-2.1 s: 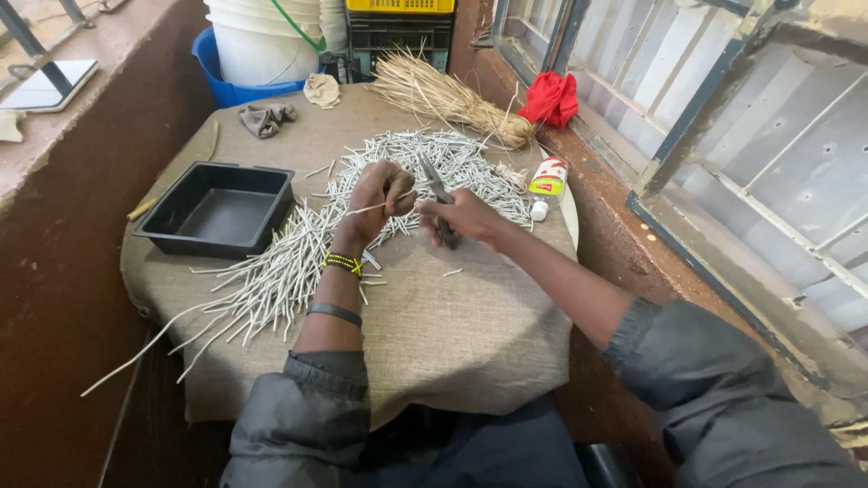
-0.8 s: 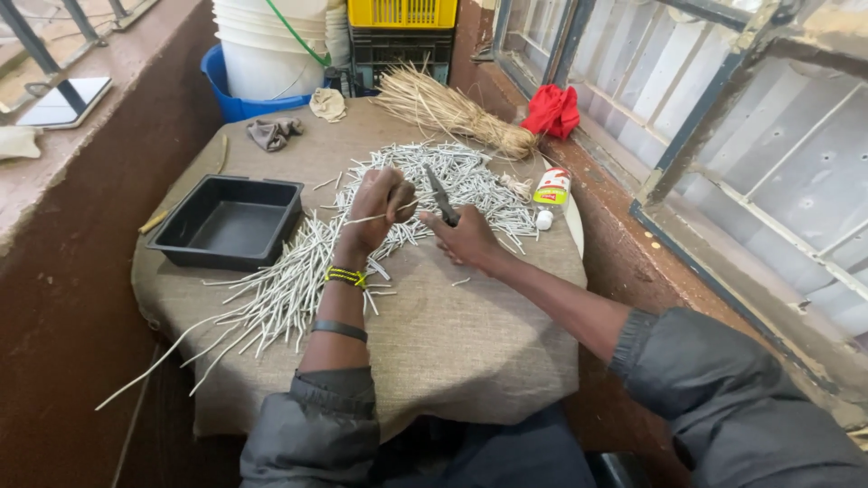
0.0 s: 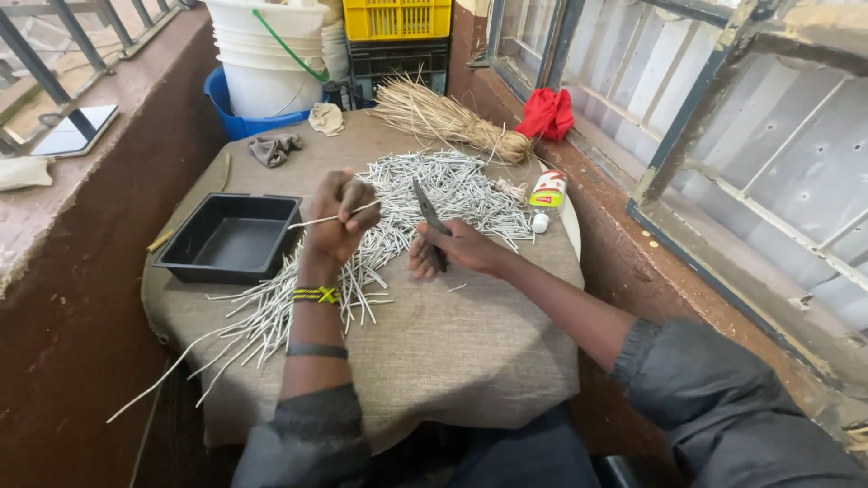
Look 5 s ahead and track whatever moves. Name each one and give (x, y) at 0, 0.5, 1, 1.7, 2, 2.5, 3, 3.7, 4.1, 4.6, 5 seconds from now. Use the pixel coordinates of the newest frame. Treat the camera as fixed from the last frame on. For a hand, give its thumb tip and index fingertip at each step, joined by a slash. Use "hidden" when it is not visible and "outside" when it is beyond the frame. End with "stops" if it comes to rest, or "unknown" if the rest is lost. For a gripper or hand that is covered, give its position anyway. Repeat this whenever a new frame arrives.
dark needle-nose pliers: (431, 221) (440, 220) (441, 221) (466, 226) (470, 231) (469, 227) (460, 214) (451, 215) (440, 221) (438, 223) (418, 206)
thin white wire piece: hidden hidden hidden (366, 161) (345, 169) (359, 175) (379, 195) (406, 221) (395, 220) (388, 218) (372, 222)
short white wire offcut: (457, 287) (457, 287) (457, 287) (452, 284) (425, 262) (412, 260) stops
left hand: (350, 174)/(339, 217) (327, 228)/(323, 263) (432, 208)/(451, 177) (375, 153)/(392, 162) (351, 158)/(379, 173) (365, 165)/(391, 179) (421, 194)/(431, 217) (415, 204)/(429, 220) (404, 189)/(411, 225) (391, 186)/(412, 219) (367, 187)/(396, 217)
right hand: (412, 223)/(409, 255) (425, 218)/(412, 249) (424, 222)/(415, 251) (441, 239)/(448, 272) (451, 259)/(450, 271) (462, 252)/(462, 258) (463, 233)/(463, 242) (423, 232)/(438, 248) (418, 233)/(435, 255) (409, 247)/(425, 262) (403, 228)/(420, 249)

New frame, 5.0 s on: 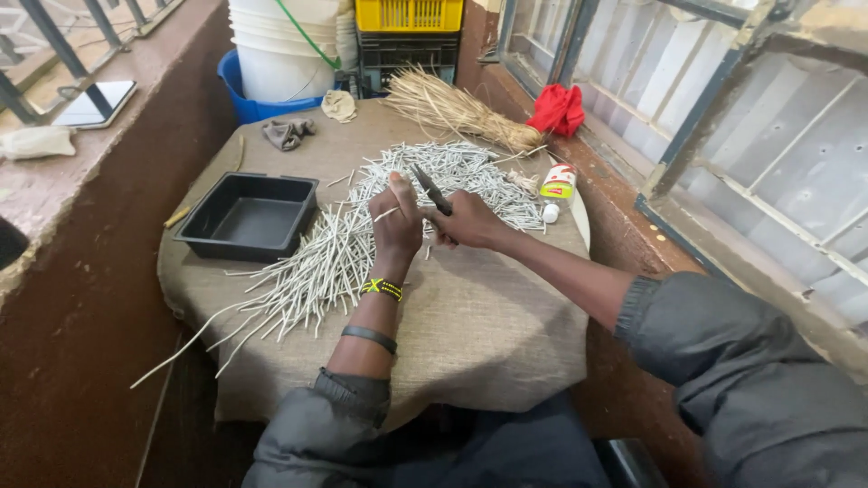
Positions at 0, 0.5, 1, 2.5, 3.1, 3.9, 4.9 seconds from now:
dark needle-nose pliers: (437, 198) (440, 207) (442, 206) (449, 220) (456, 225) (479, 201) (477, 198)
thin white wire piece: (392, 211) (394, 208) (391, 206) (331, 232) hidden hidden hidden
thin white wire piece: hidden hidden hidden hidden hidden (411, 158) (441, 177)
left hand: (390, 176)/(415, 207) (395, 176)/(419, 210) (391, 176)/(416, 208) (352, 224)/(335, 215) (487, 212)/(495, 185) (419, 148)/(438, 148) (451, 166)/(445, 205)
right hand: (421, 219)/(437, 241) (420, 227)/(437, 252) (420, 229)/(437, 242) (443, 229)/(428, 247) (442, 232)/(437, 251) (474, 213)/(474, 234) (463, 202)/(461, 225)

